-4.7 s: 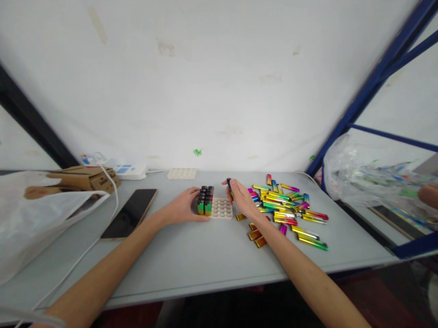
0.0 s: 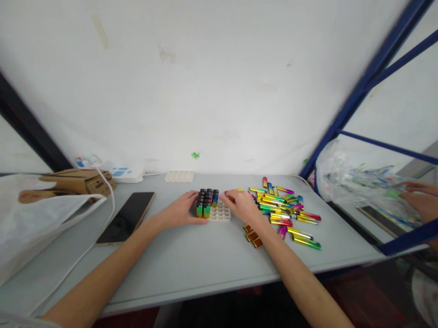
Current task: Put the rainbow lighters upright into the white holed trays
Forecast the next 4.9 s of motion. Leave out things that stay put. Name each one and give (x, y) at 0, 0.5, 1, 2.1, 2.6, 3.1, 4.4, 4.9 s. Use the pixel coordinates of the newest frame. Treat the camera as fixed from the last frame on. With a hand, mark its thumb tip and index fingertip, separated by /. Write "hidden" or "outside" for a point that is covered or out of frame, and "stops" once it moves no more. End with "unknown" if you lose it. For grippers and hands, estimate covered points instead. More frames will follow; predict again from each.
green and gold lighter: hidden (257, 190) (260, 182) (245, 193) (238, 200) (220, 201) (214, 203) (214, 203)
right hand: (221, 195)/(226, 202) (254, 191)/(251, 190) (253, 181)/(251, 180) (241, 180)/(244, 199) (234, 185)/(229, 199) (221, 201)/(221, 200) (264, 187)/(259, 183) (281, 189)/(275, 183)

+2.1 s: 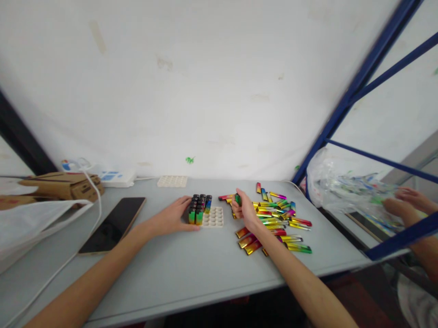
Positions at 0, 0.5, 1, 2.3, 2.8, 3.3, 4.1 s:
green and gold lighter: (238, 200) (232, 206) (213, 208) (208, 209) stops
magenta and gold lighter: (278, 196) (278, 196) (278, 196) (278, 196) (278, 196) (266, 186) (227, 202)
right hand: (234, 185)/(237, 205) (228, 191)/(222, 205) (214, 208)/(214, 206) (257, 193)/(253, 189) (274, 195)/(268, 189) (260, 186)/(262, 186) (217, 195)/(227, 209)

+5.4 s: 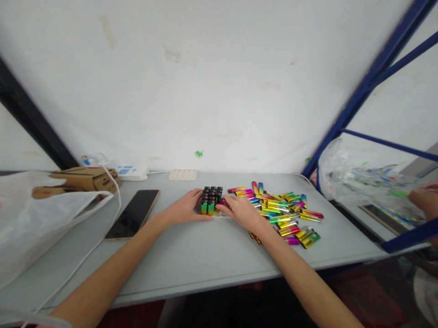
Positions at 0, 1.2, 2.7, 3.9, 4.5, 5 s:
red and gold lighter: (236, 190) (232, 191) (238, 193) (221, 203) (219, 204) (217, 208)
right hand: (216, 208)/(221, 206) (235, 190)/(230, 186) (229, 190)/(235, 200) (215, 210)/(222, 210) (214, 212)/(221, 209) (271, 206)/(268, 206)

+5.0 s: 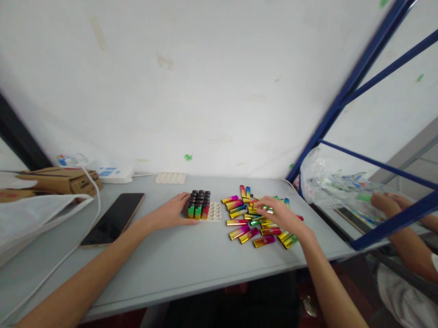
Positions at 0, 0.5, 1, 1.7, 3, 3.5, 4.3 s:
green and gold lighter: (256, 222) (252, 220) (234, 182) (233, 194) (216, 198) stops
right hand: (257, 210)/(254, 210) (256, 218)/(254, 218) (233, 187)/(229, 183) (222, 186)/(227, 199) (214, 199)/(216, 203) (210, 205)/(214, 207) (242, 193)/(241, 193)

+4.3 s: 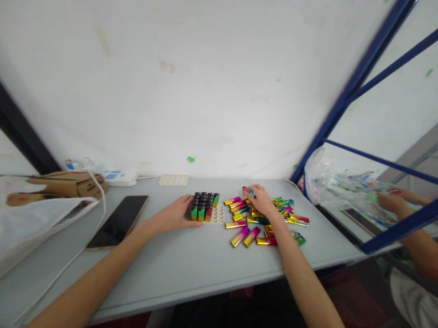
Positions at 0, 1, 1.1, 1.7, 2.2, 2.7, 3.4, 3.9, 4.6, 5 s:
blue and gold lighter: (251, 193) (247, 192) (246, 191) (242, 192) (236, 198) (225, 202) (215, 203) stops
silver and gold lighter: hidden hidden hidden hidden hidden hidden (246, 199) (239, 196) (232, 194) (237, 195)
right hand: (245, 193)/(244, 194) (242, 193)/(245, 203) (241, 191)/(244, 202) (237, 186)/(236, 196) (227, 194)/(233, 203) (222, 199)/(225, 206) (236, 203)/(238, 205) (240, 197)/(242, 197) (226, 190)/(231, 200) (228, 192)/(236, 203)

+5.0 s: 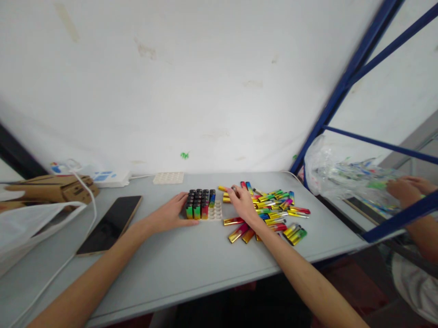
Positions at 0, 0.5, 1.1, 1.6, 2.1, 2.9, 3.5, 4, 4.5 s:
silver and gold lighter: (234, 190) (218, 202) (212, 205) stops
blue and gold lighter: hidden hidden hidden hidden (253, 219) (258, 217) (251, 191) (232, 187) hidden
right hand: (225, 188)/(234, 199) (217, 196)/(225, 206) (223, 198)/(223, 201) (231, 199)/(230, 196) (247, 189)/(244, 188) (266, 218)/(263, 216) (251, 180)/(253, 183) (229, 178)/(229, 187) unknown

